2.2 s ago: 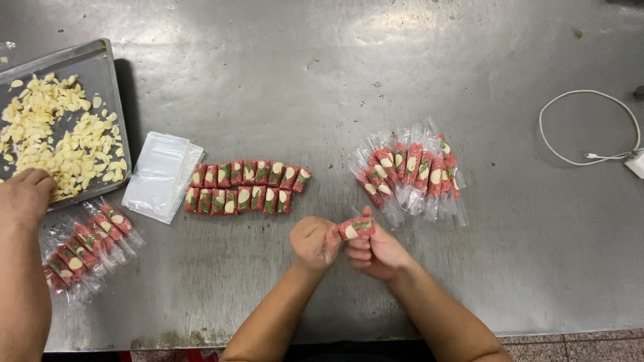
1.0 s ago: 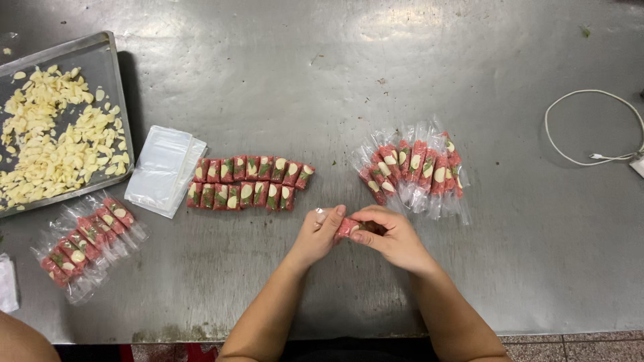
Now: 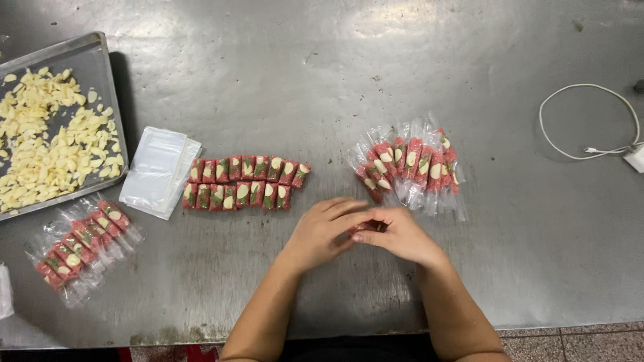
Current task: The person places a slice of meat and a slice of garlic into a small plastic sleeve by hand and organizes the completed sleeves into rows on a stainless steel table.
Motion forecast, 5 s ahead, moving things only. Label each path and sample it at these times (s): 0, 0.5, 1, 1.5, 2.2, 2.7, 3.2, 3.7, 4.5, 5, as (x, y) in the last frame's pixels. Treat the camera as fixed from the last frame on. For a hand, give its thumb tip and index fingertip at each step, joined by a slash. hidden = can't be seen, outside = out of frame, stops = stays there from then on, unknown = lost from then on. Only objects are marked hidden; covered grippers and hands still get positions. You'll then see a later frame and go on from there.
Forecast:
plastic-wrapped meat roll with garlic: (364, 228) (354, 217) (304, 211) (293, 200) stops
plastic-wrapped meat roll with garlic: (367, 182) (367, 182) (367, 182) (367, 182) (369, 188) (341, 207) (352, 212) (356, 212) (354, 222) (357, 225)
left hand: (361, 240)/(368, 211) (357, 226)/(351, 202) (273, 190)/(271, 181) (302, 209)/(291, 191) (349, 212)/(347, 194) (347, 217)/(347, 195) (340, 213)/(343, 200) (338, 204)/(355, 196) (330, 211)/(334, 227) (338, 215)/(335, 228)
right hand: (358, 235)/(355, 225) (366, 212)/(360, 210) (309, 204)/(313, 193) (306, 198)/(304, 190) (370, 198)/(377, 190) (356, 220)/(349, 214) (382, 202)/(357, 219) (381, 199)/(372, 215) (378, 199)/(367, 231) (371, 201)/(365, 218)

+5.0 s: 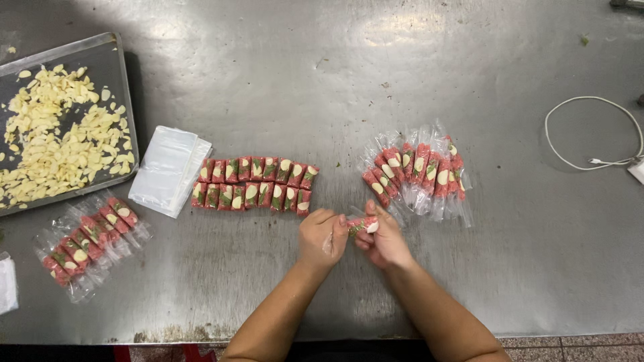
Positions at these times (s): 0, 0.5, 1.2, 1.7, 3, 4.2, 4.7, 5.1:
plastic-wrapped meat roll with garlic: (361, 225) (356, 226) (344, 233) (348, 239) (322, 175) stops
plastic-wrapped meat roll with garlic: (375, 185) (375, 185) (375, 185) (375, 185) (375, 185) (343, 204) (354, 211) (356, 213)
left hand: (343, 216)/(339, 229) (346, 216)/(338, 222) (333, 207)/(341, 233) (352, 219)/(347, 242) (319, 190)/(313, 170) (342, 209)/(349, 200) (335, 211)/(356, 208) (324, 215)/(348, 220)
right hand: (375, 203)/(368, 220) (355, 235)/(349, 220) (351, 244)/(349, 232) (350, 247)/(353, 219) (320, 176)/(325, 169) (354, 220)/(358, 199) (381, 203)/(368, 211) (390, 205)/(384, 225)

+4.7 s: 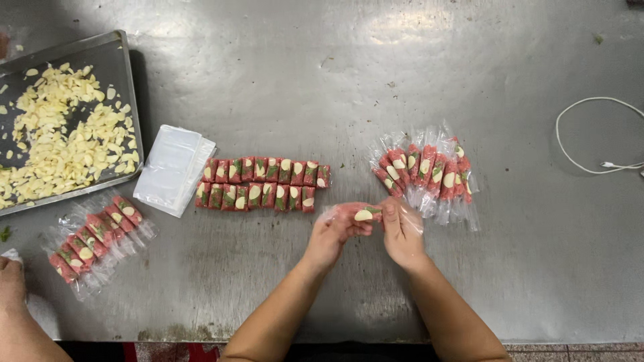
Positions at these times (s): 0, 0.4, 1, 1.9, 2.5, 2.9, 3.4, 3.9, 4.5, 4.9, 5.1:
plastic-wrapped meat roll with garlic: (360, 213) (363, 216) (364, 228) (363, 229) (366, 228) (360, 231) (351, 235) (366, 220) (359, 239) (344, 176) (339, 174)
left hand: (341, 213)/(362, 209) (330, 217)/(354, 221) (337, 218)/(337, 234) (340, 217)/(344, 226) (349, 216)/(344, 223) (347, 211)/(356, 231) (352, 213)/(361, 233) (354, 236)/(355, 204) (355, 255)/(355, 231) (327, 196)/(325, 172) (324, 189)/(327, 174)
right hand: (388, 206)/(375, 213) (397, 208)/(391, 227) (389, 212)/(388, 234) (375, 211)/(370, 230) (361, 235)/(354, 227) (361, 239)/(356, 227) (351, 243)/(354, 217) (363, 231)/(362, 220) (364, 237)/(356, 238) (341, 178)/(345, 177) (337, 173)/(347, 168)

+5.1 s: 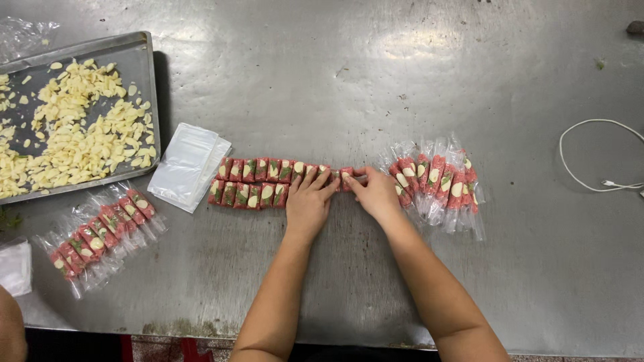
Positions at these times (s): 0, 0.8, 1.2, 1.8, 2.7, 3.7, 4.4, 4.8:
plastic-wrapped meat roll with garlic: (399, 188) (399, 188) (395, 184) (374, 209) (380, 221) (380, 220) (370, 226) (370, 228)
left hand: (332, 193)/(336, 179) (337, 191)/(339, 178) (336, 190)/(336, 178) (371, 220)/(373, 210) (356, 214)/(357, 230) (355, 215)/(350, 220) (356, 215)/(359, 229) (356, 216)/(356, 233)
right hand: (346, 177)/(354, 174) (343, 178)/(344, 170) (385, 182)/(392, 180) (371, 220)/(379, 203) (401, 212)/(395, 232) (406, 206)/(388, 215) (371, 230)/(362, 226) (370, 233)/(362, 230)

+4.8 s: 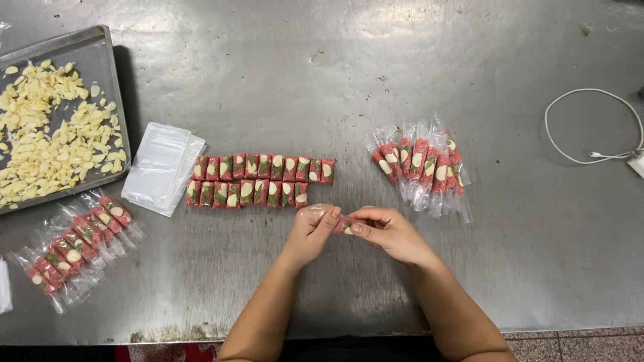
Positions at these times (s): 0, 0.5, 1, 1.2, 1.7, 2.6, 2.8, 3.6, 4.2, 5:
plastic-wrapped meat roll with garlic: (348, 226) (341, 228) (347, 224) (350, 220) (365, 216) (355, 218) (352, 228) (362, 217) (372, 211) (372, 209)
left hand: (337, 211)/(339, 228) (340, 204)/(340, 228) (329, 207)/(336, 208) (324, 206)/(328, 201) (352, 225)/(344, 207) (339, 207)/(345, 217) (341, 210)/(341, 227) (338, 221)/(336, 199) (340, 220)/(331, 215) (348, 223)/(336, 204)
right hand: (354, 227)/(345, 223) (350, 238)/(345, 222) (355, 235)/(351, 222) (362, 231)/(357, 220) (375, 225)/(370, 210) (365, 219)/(356, 214) (359, 230)/(351, 225) (371, 227)/(369, 216) (384, 217)/(383, 203) (385, 214)/(385, 204)

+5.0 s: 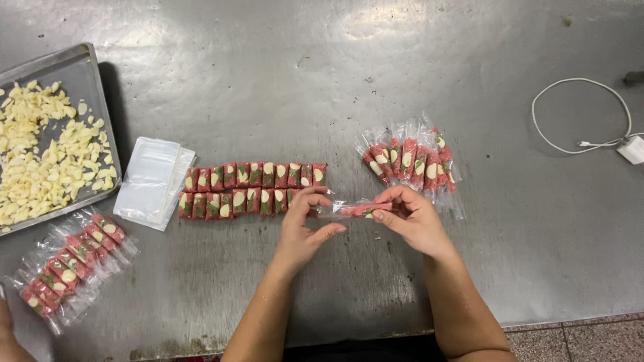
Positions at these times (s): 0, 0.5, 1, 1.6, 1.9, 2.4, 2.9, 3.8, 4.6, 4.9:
plastic-wrapped meat roll with garlic: (365, 210) (356, 215) (348, 220) (346, 232) (340, 231) (339, 238) (355, 231) (344, 217) (344, 211) (349, 208)
left hand: (342, 225)/(329, 206) (331, 216)/(323, 211) (333, 217)/(344, 217) (335, 215)/(335, 231) (335, 214)/(338, 235) (343, 223)/(340, 241) (341, 233)/(351, 209) (340, 217)/(341, 205) (339, 217)/(347, 203) (340, 215)/(341, 195)
right hand: (379, 214)/(378, 204) (373, 218)/(372, 212) (363, 219)/(364, 215) (351, 235)/(343, 230) (349, 241)/(346, 232) (343, 245)/(346, 225) (358, 236)/(348, 232) (356, 222)/(351, 213) (362, 212)/(355, 189) (359, 211)/(352, 199)

